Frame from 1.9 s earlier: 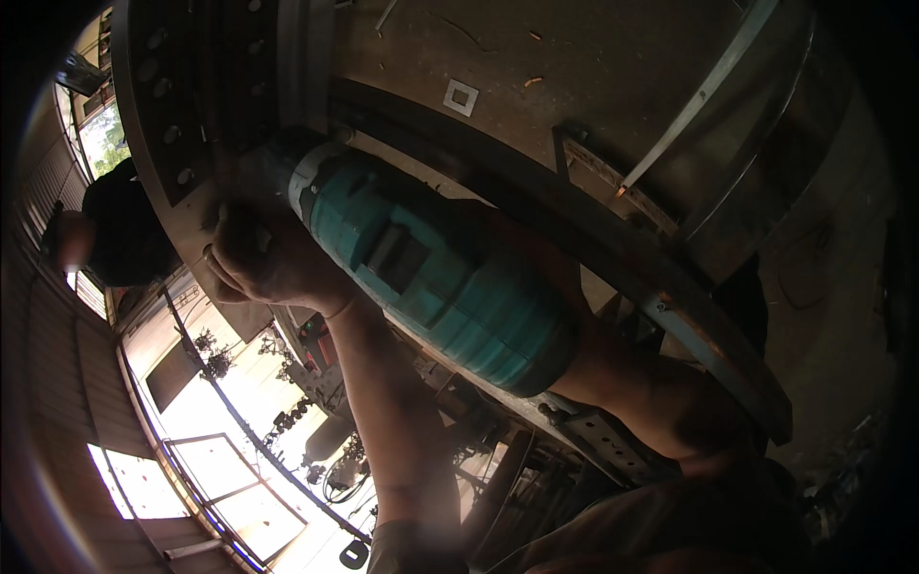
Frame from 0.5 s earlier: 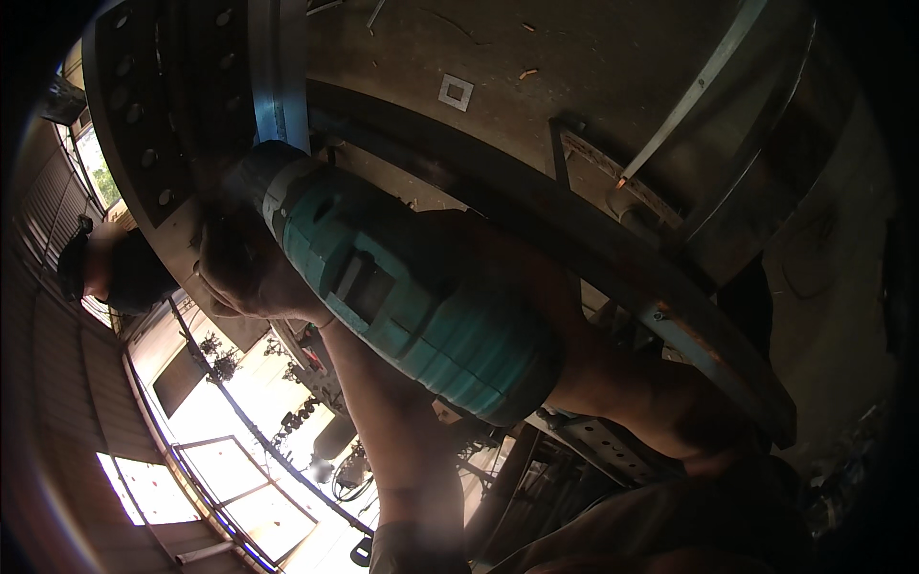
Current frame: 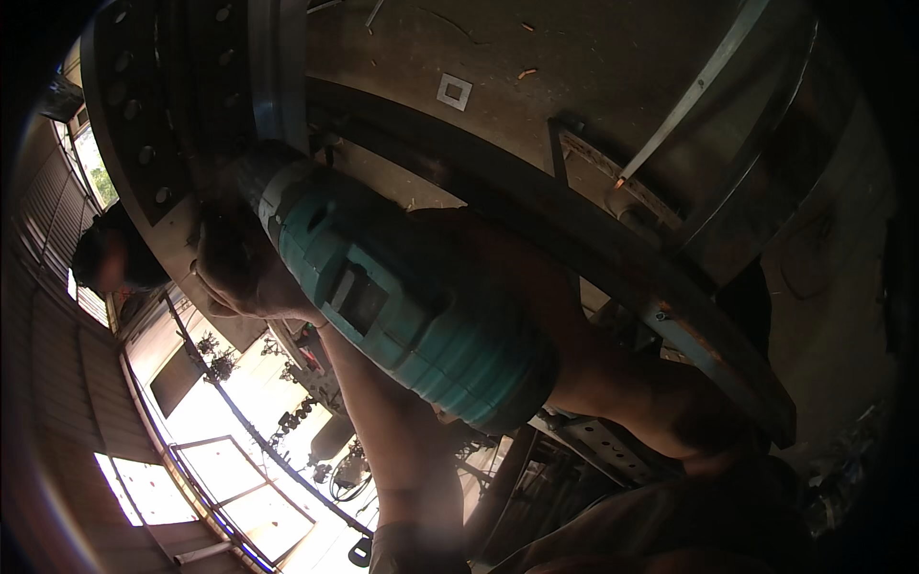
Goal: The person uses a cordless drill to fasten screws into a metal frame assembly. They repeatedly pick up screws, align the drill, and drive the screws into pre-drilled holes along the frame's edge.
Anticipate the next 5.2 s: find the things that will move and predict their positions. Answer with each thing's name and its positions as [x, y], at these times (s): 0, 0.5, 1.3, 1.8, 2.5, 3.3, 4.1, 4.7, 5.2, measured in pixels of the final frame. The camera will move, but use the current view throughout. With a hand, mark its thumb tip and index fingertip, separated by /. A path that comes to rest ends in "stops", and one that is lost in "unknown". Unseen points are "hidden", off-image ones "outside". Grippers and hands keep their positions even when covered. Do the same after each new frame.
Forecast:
teal cordless drill: [385, 297] [383, 296] [392, 291] [384, 295] [538, 477] hidden hidden hidden hidden
left hand: [266, 197]/[228, 214] [263, 196]/[225, 214] [258, 199]/[224, 215] [251, 204]/[218, 218] [315, 333]/[297, 312] [608, 430]/[571, 395] unknown
right hand: [429, 350]/[414, 239] [425, 354]/[408, 241] [424, 347]/[413, 228] [436, 358]/[424, 255] [491, 466]/[493, 446] unknown

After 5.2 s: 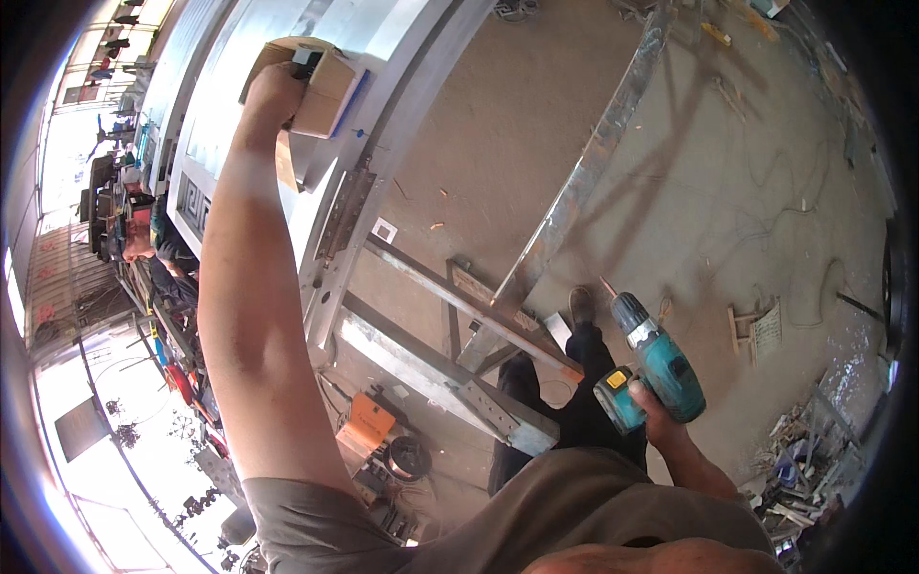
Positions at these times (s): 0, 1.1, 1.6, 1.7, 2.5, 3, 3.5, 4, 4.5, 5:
teal cordless drill: [659, 370] [598, 358] [565, 400] [565, 396] [590, 390] [576, 368] [534, 341] [523, 345] [533, 346] [527, 351]
small metal screw: hidden hidden hidden [431, 366] [469, 333] [455, 319] [435, 278] [433, 280] [441, 283] [445, 280]
left hand: [310, 77]/[306, 68] [457, 344]/[474, 333] [417, 380]/[415, 371] [415, 372]/[417, 362] [455, 334]/[459, 329] [453, 323]/[456, 316] [429, 283]/[442, 271] [426, 287]/[442, 277] [436, 290]/[452, 281] [438, 289]/[456, 280]
right hand: [633, 389]/[636, 379] [578, 394]/[578, 378] [549, 431]/[546, 413] [552, 427]/[549, 415] [567, 421]/[562, 396] [559, 402]/[549, 388] [517, 374]/[514, 375] [514, 380]/[500, 381] [524, 380]/[512, 374] [516, 388]/[505, 372]

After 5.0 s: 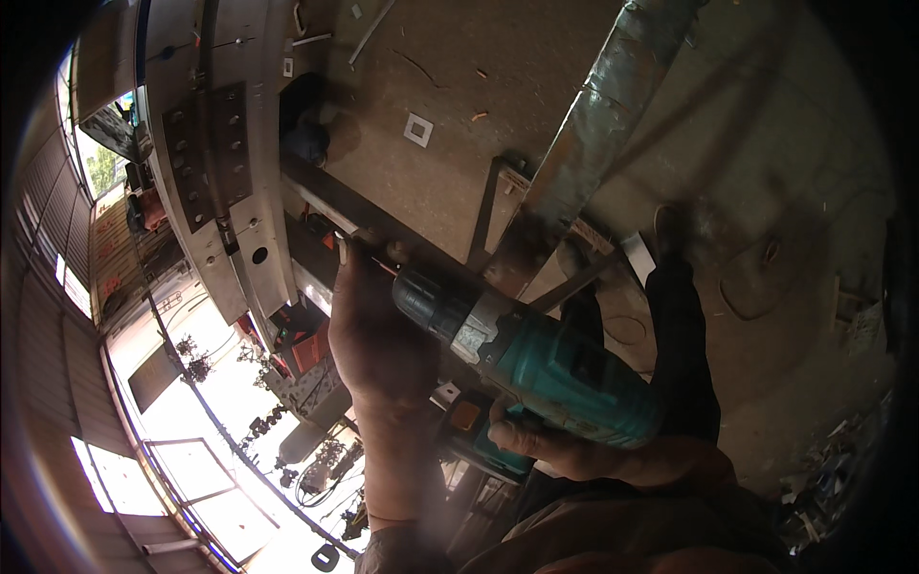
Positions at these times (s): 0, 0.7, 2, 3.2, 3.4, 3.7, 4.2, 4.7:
teal cordless drill: [534, 366] [445, 336] [376, 290] [357, 227] [363, 224] [358, 225] [363, 223] [361, 215]
small metal screw: [347, 240] [284, 216] [272, 192] hidden hidden hidden hidden [243, 149]
left hand: [340, 257]/[367, 240] [280, 226]/[310, 206] [268, 208]/[292, 192] [259, 157]/[277, 137] [263, 154]/[280, 136] [259, 156]/[277, 137] [259, 155]/[277, 135] [175, 234]/[170, 218]
right hand: [490, 440]/[482, 403] [408, 399]/[402, 331] [466, 205]/[465, 161] [328, 284]/[328, 262] [332, 282]/[333, 257] [328, 276]/[331, 269] [332, 281]/[332, 247] [325, 274]/[331, 272]

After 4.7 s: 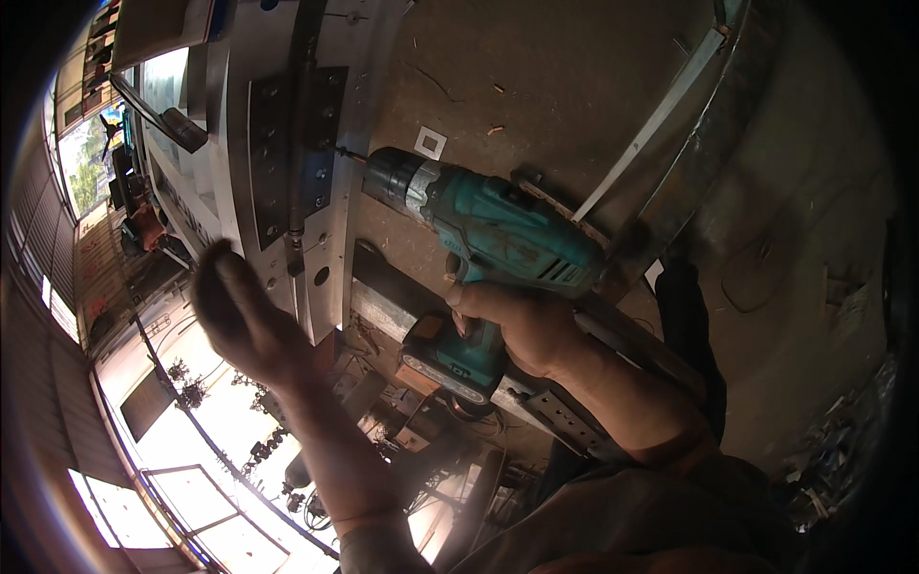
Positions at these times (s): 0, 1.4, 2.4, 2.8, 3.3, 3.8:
left hand: [236, 251]/[219, 231] [324, 159]/[349, 137] [331, 159]/[348, 142] [329, 160]/[348, 144] [329, 157]/[348, 140] [330, 160]/[355, 137]
right hand: [450, 296]/[453, 294] [459, 299]/[458, 288] [458, 290]/[469, 309] [458, 293]/[465, 302] [459, 292]/[467, 309] [456, 292]/[463, 310]

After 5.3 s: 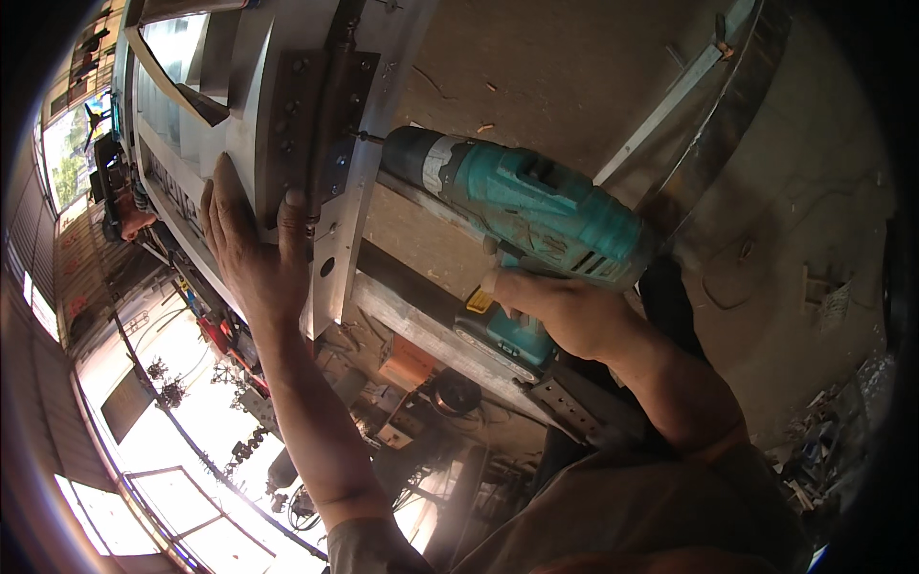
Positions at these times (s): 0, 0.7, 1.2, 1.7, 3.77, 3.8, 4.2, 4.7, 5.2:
teal cordless drill: [520, 211] [493, 255] [490, 253] [494, 250] [533, 197] [532, 196] [541, 189] [537, 196] [527, 214]
right hand: [489, 273]/[494, 280] [456, 303]/[449, 289] [454, 303]/[445, 283] [453, 300]/[451, 286] [500, 267]/[511, 294] [501, 266]/[511, 292] [510, 260]/[523, 288] [503, 268]/[513, 295] [492, 281]/[497, 302]

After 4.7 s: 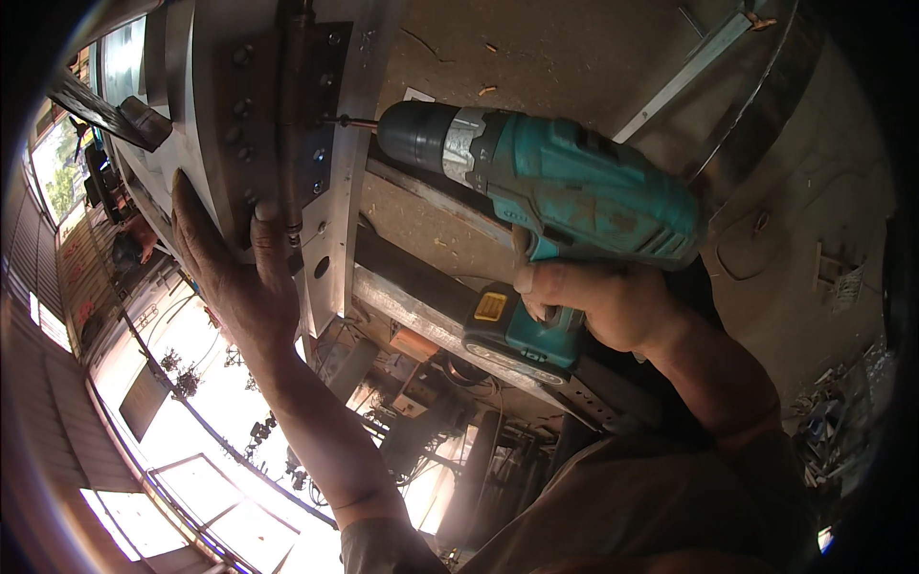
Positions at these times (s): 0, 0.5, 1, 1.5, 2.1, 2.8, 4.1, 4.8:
teal cordless drill: [560, 187] [547, 207] [542, 212] [532, 226] [534, 224] [535, 228] [523, 238] [530, 229]
left hand: [270, 200]/[178, 175] [270, 201]/[178, 174] [291, 199]/[178, 174] [302, 197]/[181, 174] [292, 195]/[181, 171] [299, 198]/[180, 173] [300, 198]/[181, 174] unknown
right hand: [521, 276]/[532, 304] [508, 290]/[513, 308] [509, 294]/[510, 298] [488, 307]/[483, 272] [490, 306]/[482, 267] [493, 307]/[484, 271] [498, 304]/[489, 266] [495, 305]/[487, 261]

